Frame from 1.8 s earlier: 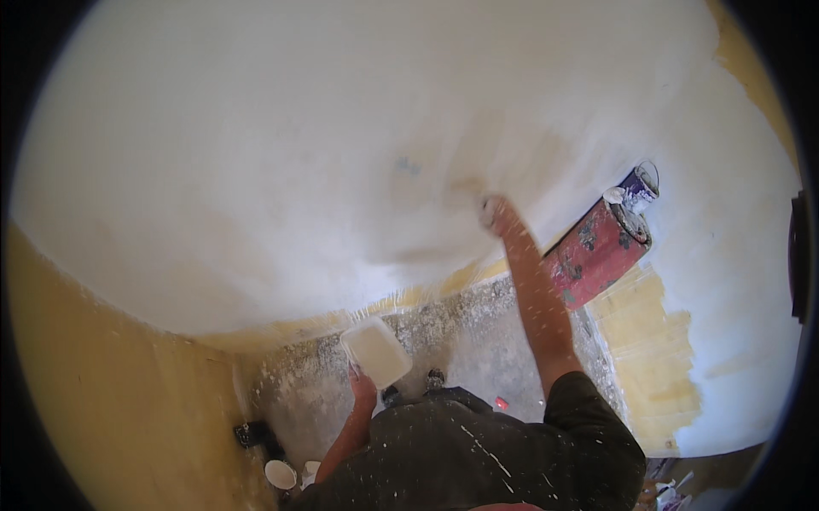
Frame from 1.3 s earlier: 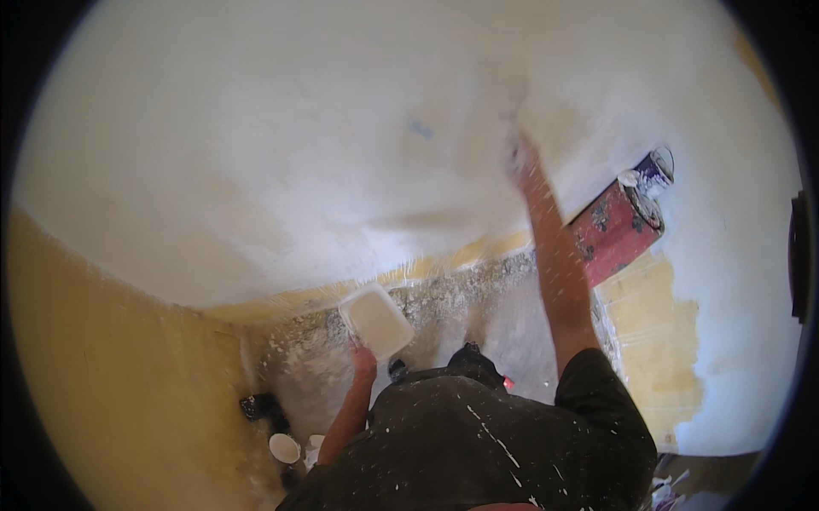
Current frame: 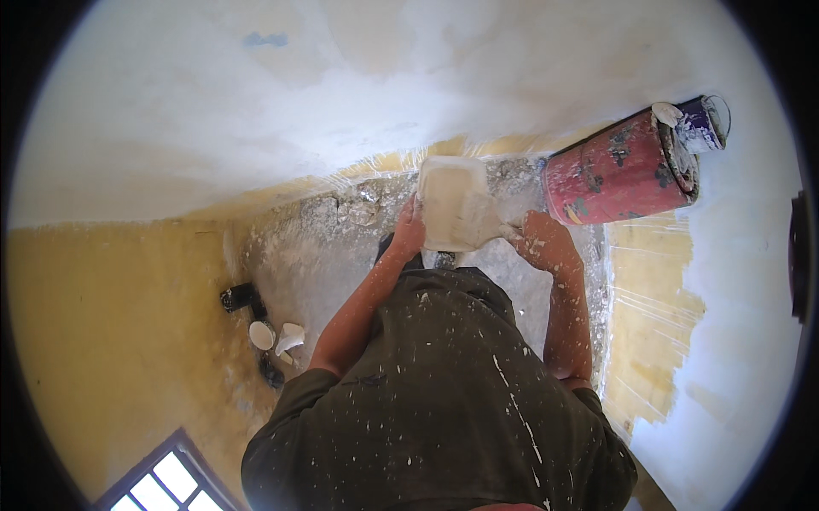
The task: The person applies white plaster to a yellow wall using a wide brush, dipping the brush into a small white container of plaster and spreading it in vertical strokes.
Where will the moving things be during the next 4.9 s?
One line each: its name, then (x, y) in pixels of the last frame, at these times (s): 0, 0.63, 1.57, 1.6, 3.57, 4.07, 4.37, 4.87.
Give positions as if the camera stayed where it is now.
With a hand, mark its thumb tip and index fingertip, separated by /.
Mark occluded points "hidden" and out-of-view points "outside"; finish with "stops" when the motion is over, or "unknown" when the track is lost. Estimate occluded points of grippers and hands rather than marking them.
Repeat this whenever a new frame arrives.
white rectangular plaster container: (452, 203) (436, 180) (414, 170) (416, 170) (415, 178) stops
wide plaster brush: (484, 221) (464, 176) (482, 113) (476, 104) (550, 57) (574, 34) outside (543, 119)
left hand: (417, 205)/(416, 194) (404, 181)/(407, 172) (390, 179)/(383, 166) (388, 177)/(386, 166) (387, 184)/(386, 174) stops
right hand: (504, 234)/(516, 232) (488, 202)/(496, 209) (488, 138)/(490, 132) (490, 128)/(490, 123) (543, 100)/(547, 82) (611, 78)/(596, 51) (675, 25)/(654, 11) (549, 140)/(546, 139)

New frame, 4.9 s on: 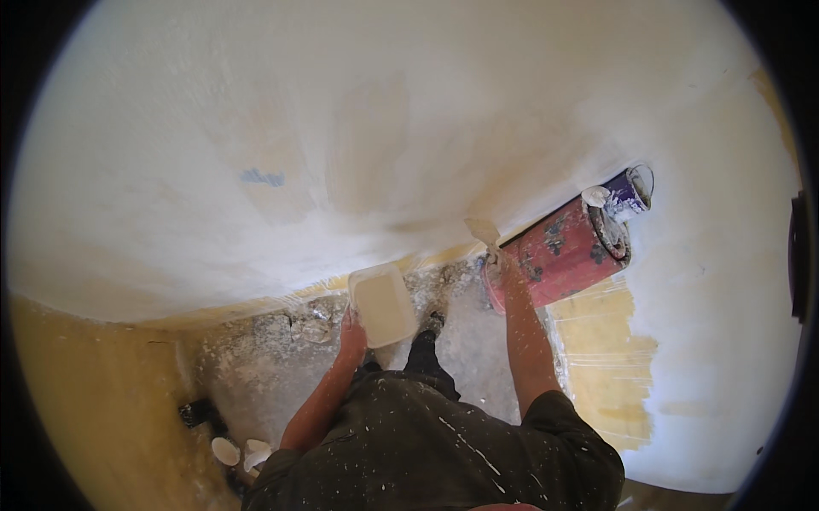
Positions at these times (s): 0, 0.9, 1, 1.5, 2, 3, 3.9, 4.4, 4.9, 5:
white rectangular plaster container: (383, 304) (395, 299) (397, 296) (422, 272) (454, 267) (451, 282) (468, 271) (462, 280) (500, 259) (505, 258)
wide plaster brush: (485, 234) (530, 186) (502, 220) (576, 158) (538, 185) (544, 184) (579, 169) (524, 188) (597, 226) (562, 234)
left hand: (354, 310)/(356, 301) (367, 308)/(367, 298) (373, 309)/(370, 299) (409, 288)/(402, 274) (451, 281)/(434, 269) (445, 308)/(436, 289) (461, 292)/(449, 275) (456, 302)/(448, 284) (482, 276)/(473, 255) (487, 268)/(476, 251)
right hand: (492, 252)/(489, 251) (525, 226)/(530, 212) (507, 248)/(510, 236) (581, 197)/(584, 185) (535, 225)/(537, 213) (534, 224)/(540, 211) (577, 196)/(565, 182) (532, 215)/(529, 204) (607, 240)/(595, 231) (584, 262)/(574, 257)

